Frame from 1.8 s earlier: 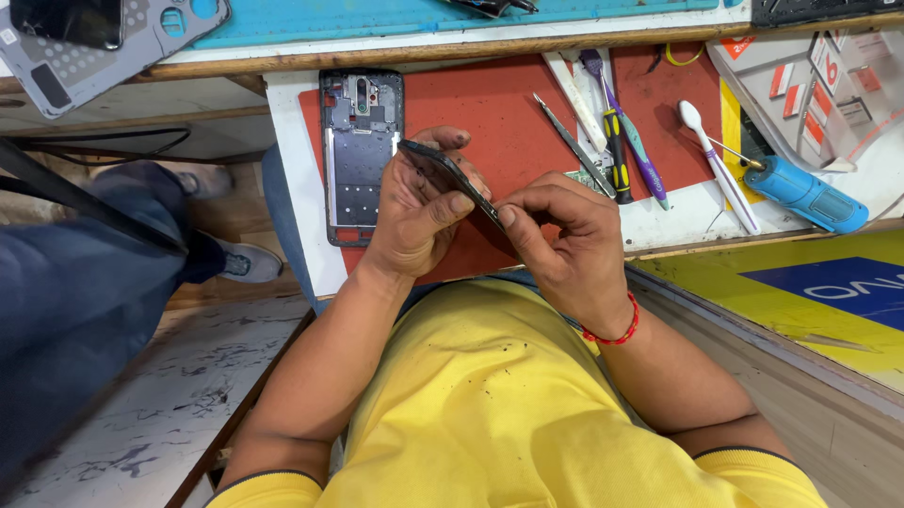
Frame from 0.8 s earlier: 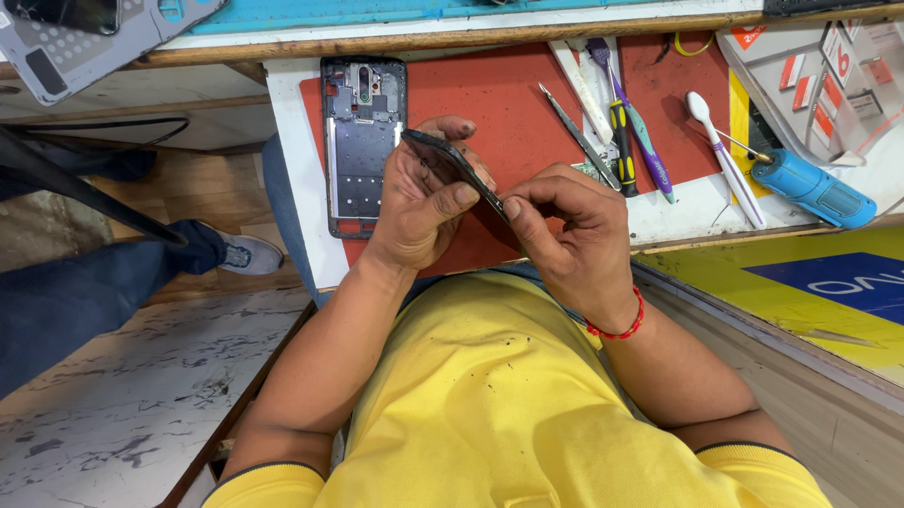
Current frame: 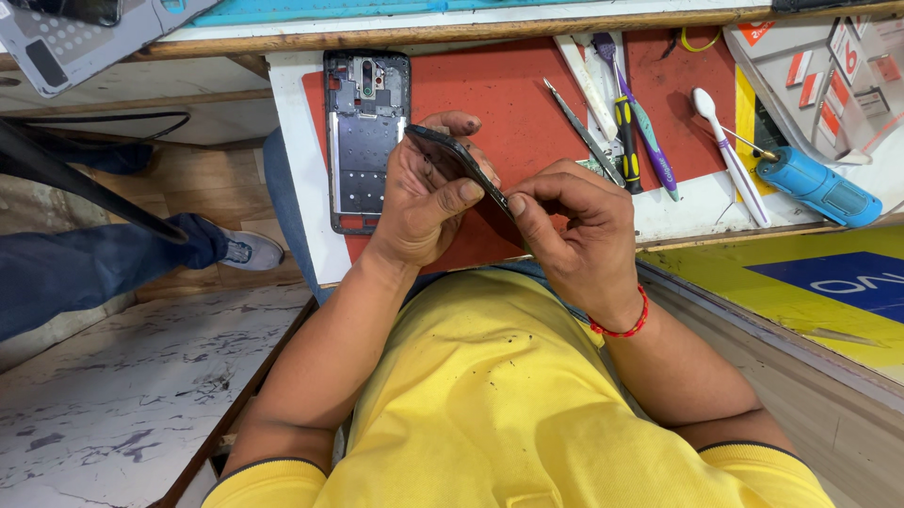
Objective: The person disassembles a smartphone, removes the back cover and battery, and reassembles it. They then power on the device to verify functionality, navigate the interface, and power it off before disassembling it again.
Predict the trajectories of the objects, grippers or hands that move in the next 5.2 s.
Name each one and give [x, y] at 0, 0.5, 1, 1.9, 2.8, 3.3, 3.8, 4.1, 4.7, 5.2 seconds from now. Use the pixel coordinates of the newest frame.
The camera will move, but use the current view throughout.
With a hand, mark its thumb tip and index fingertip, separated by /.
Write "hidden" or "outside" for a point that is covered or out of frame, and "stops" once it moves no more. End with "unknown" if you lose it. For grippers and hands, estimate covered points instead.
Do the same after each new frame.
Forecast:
smartphone body with black screen and exposed battery: [472, 175] [495, 174] [496, 171] [497, 174] [498, 175] [496, 172] [464, 211] [458, 220] [484, 198] [492, 271]
left hand: [480, 189]/[470, 123] [508, 163]/[493, 108] [517, 157]/[498, 104] [516, 162]/[499, 107] [517, 164]/[498, 107] [509, 160]/[490, 103] [488, 233]/[457, 116] [491, 221]/[457, 140] [503, 237]/[453, 134] [483, 259]/[516, 232]
right hand: [512, 198]/[513, 197] [543, 173]/[536, 176] [546, 171]/[539, 174] [546, 176]/[541, 175] [546, 177]/[542, 178] [549, 176]/[541, 170] [480, 286]/[486, 251] [483, 289]/[487, 244] [511, 258]/[513, 222] [542, 222]/[548, 177]

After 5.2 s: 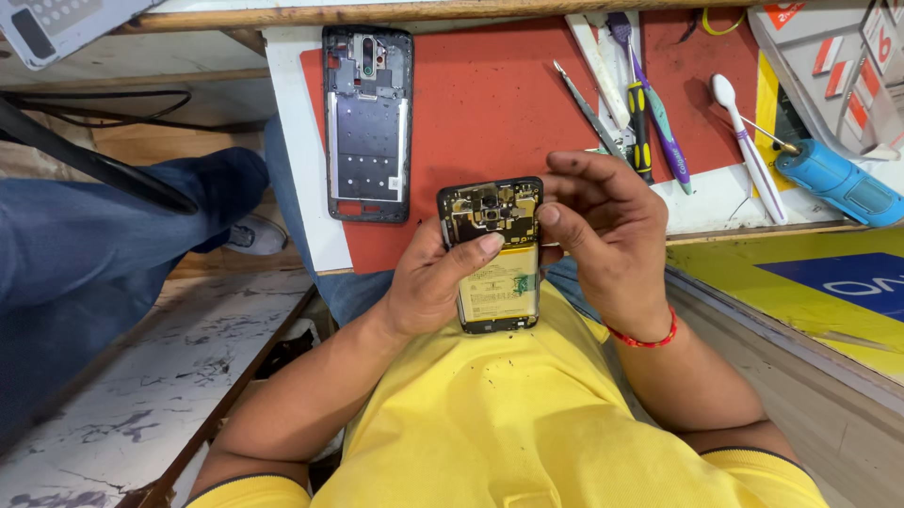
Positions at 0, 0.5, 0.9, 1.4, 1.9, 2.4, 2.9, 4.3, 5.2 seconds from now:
smartphone body with black screen and exposed battery: [496, 254] [499, 252] [499, 249] [492, 199] [493, 150] stops
dark phone back cover frame: [367, 123] [367, 123] [367, 123] [367, 123] [367, 123] [367, 123] [367, 123] [422, 155] [439, 165]
left hand: [488, 243]/[522, 216] [505, 236]/[510, 212] [503, 204]/[488, 181] [489, 177]/[443, 114] [516, 232]/[497, 164] [530, 219]/[500, 142] [485, 210]/[444, 168] [442, 237]/[358, 143] [405, 190]/[393, 148]
right hand: [549, 206]/[557, 159] [537, 215]/[568, 173] [537, 204]/[582, 174] [539, 153]/[577, 131] [529, 100]/[570, 67] [522, 97]/[562, 56] [538, 108]/[576, 89] [470, 214]/[493, 188] [477, 215]/[500, 167]

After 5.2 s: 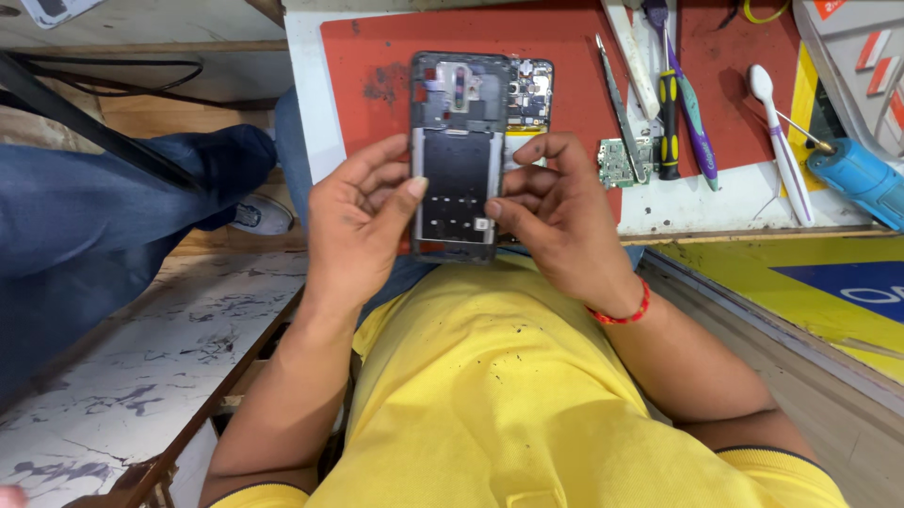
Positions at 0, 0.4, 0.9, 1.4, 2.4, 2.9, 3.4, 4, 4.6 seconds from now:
dark phone back cover frame: [458, 157] [501, 151] [502, 154] [505, 143] [506, 148] [507, 152] [505, 150] [514, 148] [525, 148]
left hand: [421, 182]/[410, 137] [470, 178]/[462, 129] [477, 183]/[467, 138] [473, 170]/[457, 116] [471, 174]/[463, 106] [474, 180]/[466, 117] [473, 182]/[467, 120] [496, 160]/[487, 48] [529, 143]/[487, 25]
right hand: [493, 209]/[520, 161] [542, 195]/[549, 146] [543, 194]/[542, 152] [551, 183]/[552, 139] [544, 187]/[548, 142] [539, 193]/[543, 148] [539, 191]/[544, 148] [501, 218]/[545, 150] [488, 238]/[554, 144]

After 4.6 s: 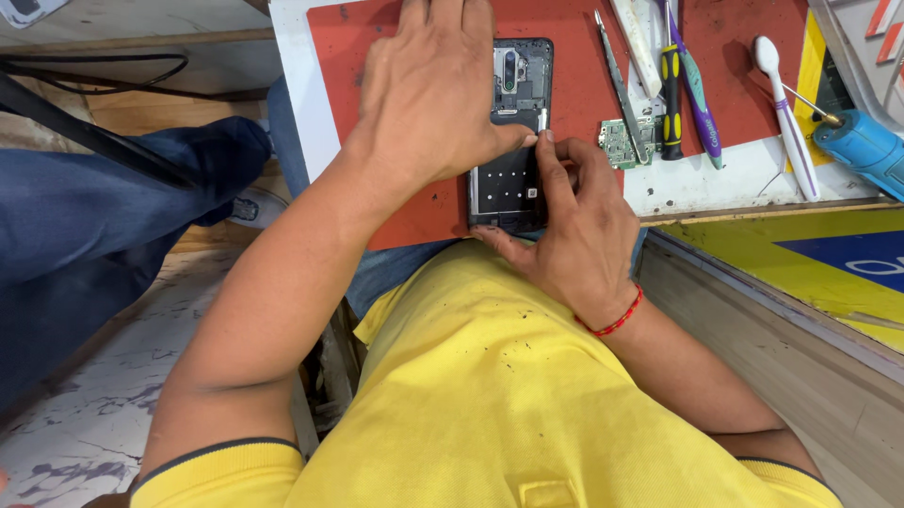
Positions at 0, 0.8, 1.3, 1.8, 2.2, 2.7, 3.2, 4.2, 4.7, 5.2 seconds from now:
smartphone body with black screen and exposed battery: hidden hidden hidden hidden [516, 142] [506, 152] [503, 145] [497, 133] [500, 126] [475, 140]
dark phone back cover frame: [511, 138] [468, 124] [469, 120] [480, 111] [516, 156] [506, 162] [484, 153] [497, 126] [504, 117] [485, 132]
left hand: [518, 132]/[469, 9] [396, 81]/[407, 70] [380, 100]/[391, 90] [379, 103]/[390, 91] [455, 150]/[461, 141] [474, 154]/[469, 141] [436, 124]/[447, 108] [468, 147]/[459, 123] [445, 143]/[355, 68] [517, 174]/[444, 87]
right hand: [479, 230]/[543, 132] [567, 163]/[546, 157] [580, 121]/[553, 126] [541, 180]/[542, 149] [561, 149]/[570, 111] [548, 162]/[545, 140] [540, 172]/[518, 152] [528, 149]/[531, 114] [530, 144]/[543, 116] [510, 179]/[525, 154]

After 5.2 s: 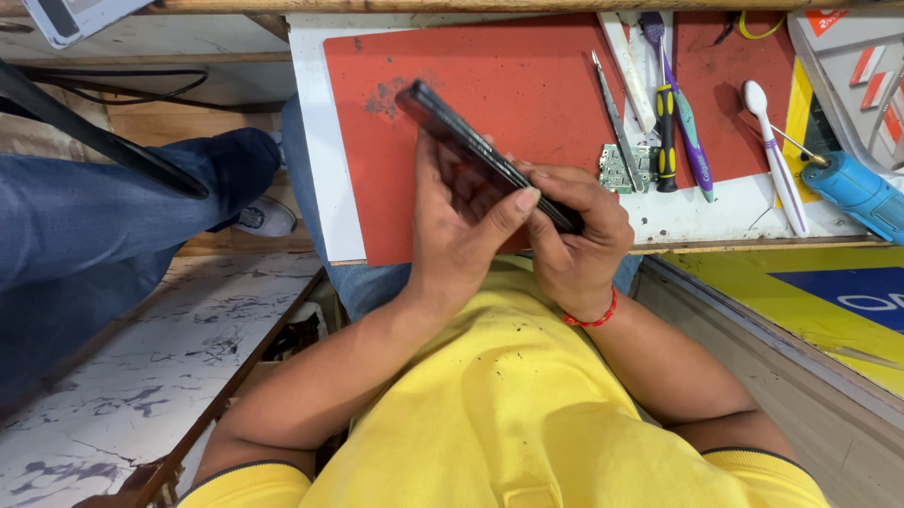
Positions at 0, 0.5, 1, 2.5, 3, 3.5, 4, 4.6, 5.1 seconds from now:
smartphone body with black screen and exposed battery: [489, 159] [470, 140] [473, 142] [486, 133] [514, 191] [509, 186] [514, 179] [530, 164] [528, 156]
dark phone back cover frame: [499, 152] [502, 138] [508, 139] [514, 131] [535, 196] [529, 194] [536, 184] [556, 163] [561, 147]
left hand: [528, 193]/[461, 107] [521, 190]/[431, 85] [527, 202]/[430, 92] [525, 187]/[478, 72] [513, 248]/[522, 109] [500, 232]/[539, 136] [515, 217]/[535, 127] [543, 198]/[556, 120] [539, 183]/[553, 108]
right hand: [521, 198]/[536, 175] [543, 219]/[531, 181] [539, 222]/[532, 167] [541, 233]/[549, 204] [569, 153]/[597, 140] [565, 147]/[599, 112] [562, 152]/[595, 108] [543, 242]/[530, 249] [538, 260]/[523, 252]

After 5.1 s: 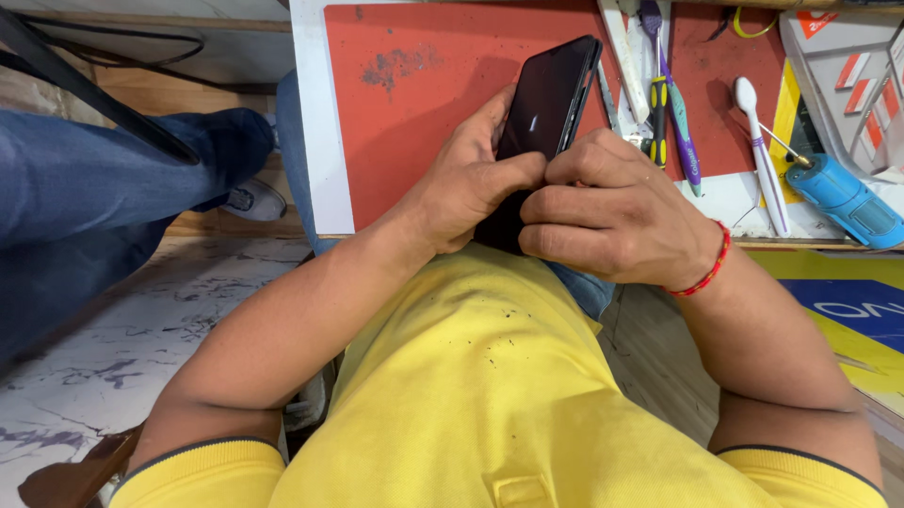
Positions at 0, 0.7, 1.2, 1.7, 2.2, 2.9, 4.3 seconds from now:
smartphone body with black screen and exposed battery: [537, 138] [535, 141] [535, 132] [491, 115] [488, 133] [463, 128] [417, 132]
dark phone back cover frame: [571, 130] [571, 134] [567, 130] [504, 111] [527, 109] [553, 90] [551, 113]
left hand: [545, 166]/[562, 93] [559, 167]/[558, 104] [553, 166]/[539, 81] [513, 154]/[459, 61] [511, 172]/[501, 85] [470, 171]/[503, 118] [421, 168]/[439, 96]
right hand: [542, 244]/[528, 234] [542, 262]/[537, 259] [557, 254]/[543, 252] [554, 223]/[551, 159] [553, 209]/[570, 147] [567, 177]/[611, 115] [583, 184]/[603, 123]

